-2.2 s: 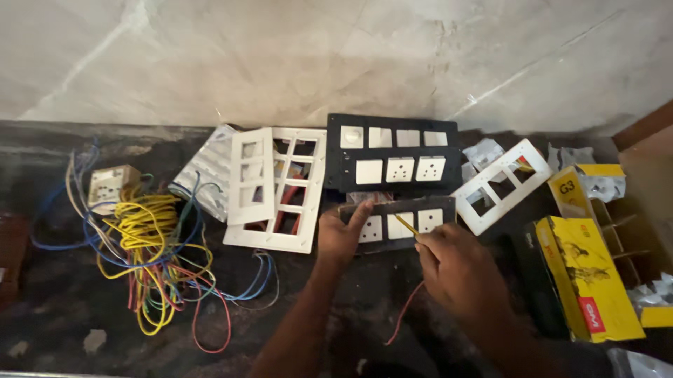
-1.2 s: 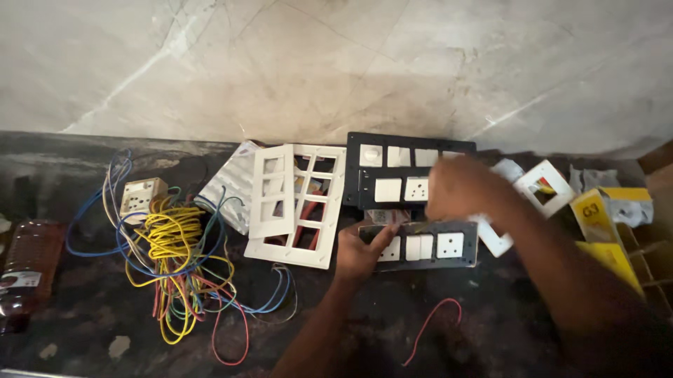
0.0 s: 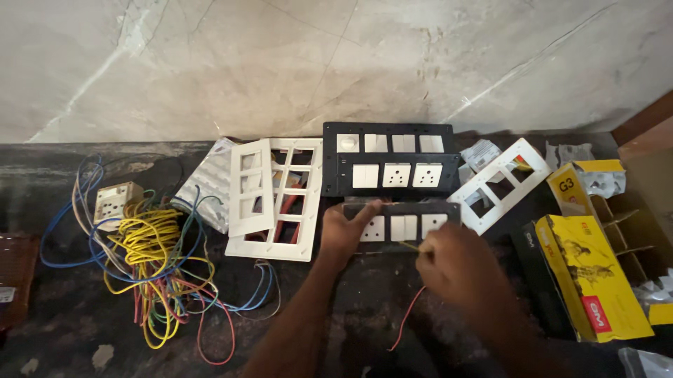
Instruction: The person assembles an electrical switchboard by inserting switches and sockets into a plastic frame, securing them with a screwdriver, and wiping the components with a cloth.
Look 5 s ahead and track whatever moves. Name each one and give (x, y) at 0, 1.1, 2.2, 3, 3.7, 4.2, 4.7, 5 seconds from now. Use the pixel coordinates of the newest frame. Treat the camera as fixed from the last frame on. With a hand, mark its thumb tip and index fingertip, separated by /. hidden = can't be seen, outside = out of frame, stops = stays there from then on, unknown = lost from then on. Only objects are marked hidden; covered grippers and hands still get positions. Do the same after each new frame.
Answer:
yellow screwdriver: (419, 249) (439, 248) (446, 271) (452, 275) (457, 279) (456, 285) (461, 286) (462, 284)
white switch module: (397, 228) (397, 228) (397, 228) (417, 265) (433, 263) (432, 274) (442, 282) (436, 272)
right hand: (419, 259)/(423, 256) (413, 261)/(421, 261) (428, 276)/(439, 274) (421, 278)/(427, 242) (447, 258)/(435, 245) (465, 253)/(439, 251) (474, 256)/(444, 260) (456, 271)/(437, 254)

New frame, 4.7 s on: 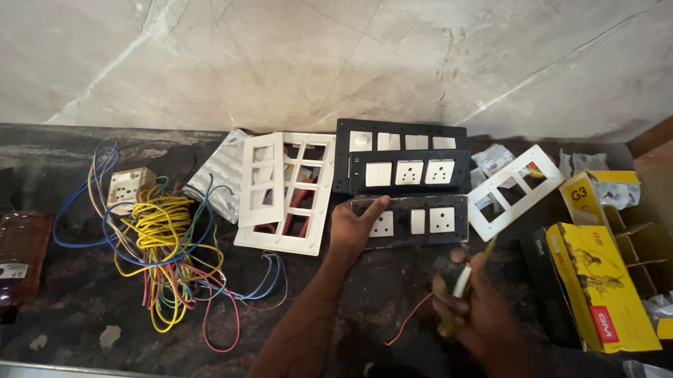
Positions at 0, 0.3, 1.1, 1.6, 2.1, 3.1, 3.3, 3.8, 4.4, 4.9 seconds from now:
yellow screwdriver: (469, 288) (470, 285) (453, 285) (446, 263) (452, 275) (453, 273) (450, 274) (444, 270) (455, 271) (458, 264)
white switch module: (459, 279) (452, 269) (437, 266) (436, 253) (446, 273) (424, 258) (425, 262) (424, 264) (430, 262) (422, 250)
right hand: (484, 258)/(453, 261) (464, 272)/(446, 255) (435, 271)/(427, 254) (446, 243)/(428, 241) (444, 258)/(430, 256) (408, 266)/(424, 250) (412, 272)/(430, 260) (407, 270)/(424, 262) (440, 253)/(434, 251) (425, 261)/(432, 243)

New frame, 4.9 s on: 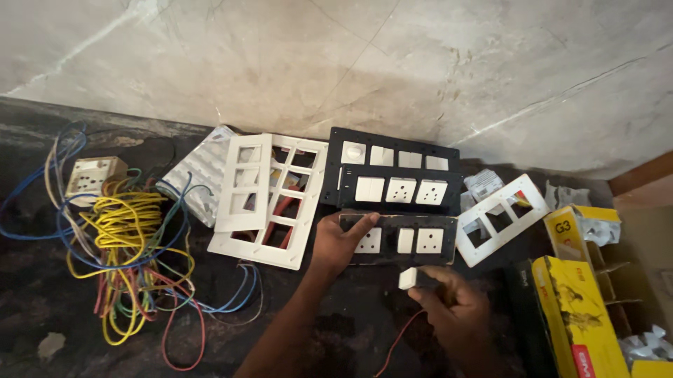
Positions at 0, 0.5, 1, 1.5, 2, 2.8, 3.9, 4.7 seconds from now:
yellow screwdriver: (446, 296) (434, 293) (449, 304) (428, 283) (435, 277) (416, 303) (410, 295) (427, 292)
white switch module: (411, 278) (401, 267) (415, 268) (397, 294) (397, 294) (388, 292) (402, 284) (411, 285)
right hand: (412, 289)/(420, 271) (408, 287)/(410, 274) (432, 278)/(429, 299) (409, 297)/(422, 313) (412, 292)/(423, 292) (396, 300)/(405, 287) (404, 293)/(406, 266) (408, 291)/(415, 265)

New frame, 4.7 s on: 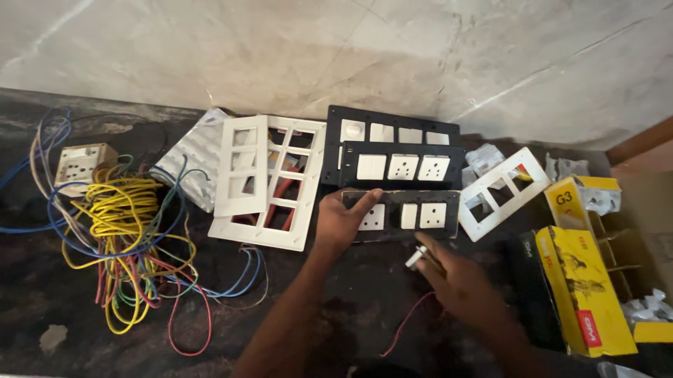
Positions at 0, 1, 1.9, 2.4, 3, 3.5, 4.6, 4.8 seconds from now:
yellow screwdriver: (434, 265) (463, 277) (423, 274) (441, 277) (465, 282) (462, 277) (445, 261) (449, 254)
white switch module: (417, 258) (431, 254) (410, 267) (422, 255) (436, 248) (440, 252) (420, 234) (420, 227)
right hand: (415, 264)/(420, 239) (443, 256)/(436, 241) (425, 277)/(406, 253) (430, 276)/(425, 251) (459, 249)/(428, 241) (458, 250)/(440, 238) (432, 227)/(419, 224) (424, 230)/(417, 215)

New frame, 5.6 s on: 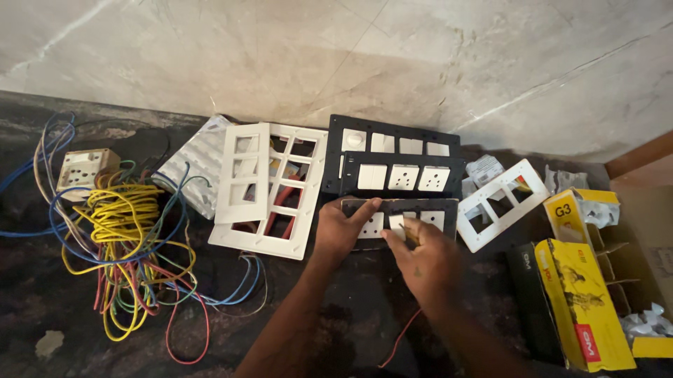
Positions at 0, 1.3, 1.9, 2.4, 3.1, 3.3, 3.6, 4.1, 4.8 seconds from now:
yellow screwdriver: (411, 236) (423, 223) (436, 209) (434, 207) (441, 227) (441, 214) (442, 223) (444, 216) (445, 215)
right hand: (385, 234)/(406, 220) (394, 252)/(413, 196) (410, 230)/(420, 208) (411, 226)/(425, 213) (412, 238)/(419, 207) (415, 225)/(420, 208) (414, 247)/(420, 209) (414, 231)/(421, 210) (413, 226)/(420, 209)

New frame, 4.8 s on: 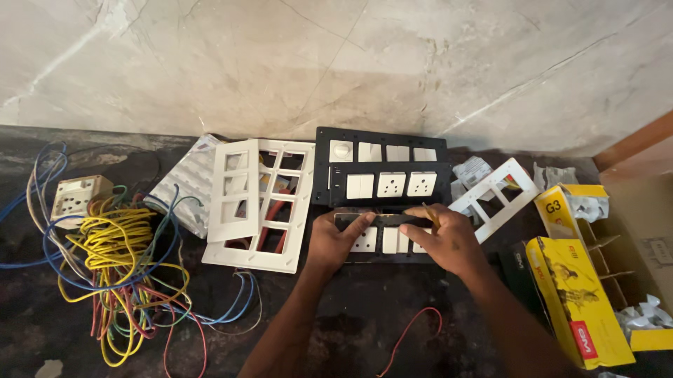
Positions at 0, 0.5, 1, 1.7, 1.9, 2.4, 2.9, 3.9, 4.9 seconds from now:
black switchboard panel with a socket at each end: (392, 238) (392, 238) (392, 236) (391, 238) (389, 239) (389, 241) (389, 236) (389, 240) (403, 218)
yellow screwdriver: (433, 218) (430, 229) (425, 224) (424, 217) (421, 219) (406, 215) (397, 215) (402, 231) (422, 264)
white switch module: (390, 240) (389, 240) (390, 237) (389, 241) (387, 242) (387, 245) (386, 239) (387, 240) (392, 220)
left hand: (371, 217)/(367, 220) (372, 217)/(369, 221) (371, 216)/(368, 220) (370, 217)/(368, 217) (369, 220)/(368, 219) (368, 219)/(365, 221) (335, 207)/(348, 228) (345, 206)/(353, 227) (333, 216)/(357, 214)
right hand: (402, 231)/(409, 213) (402, 242)/(410, 211) (390, 251)/(411, 214) (391, 230)/(413, 219) (390, 233)/(415, 219) (383, 234)/(404, 216) (382, 231)/(400, 223) (378, 256)/(404, 220) (393, 235)/(415, 250)

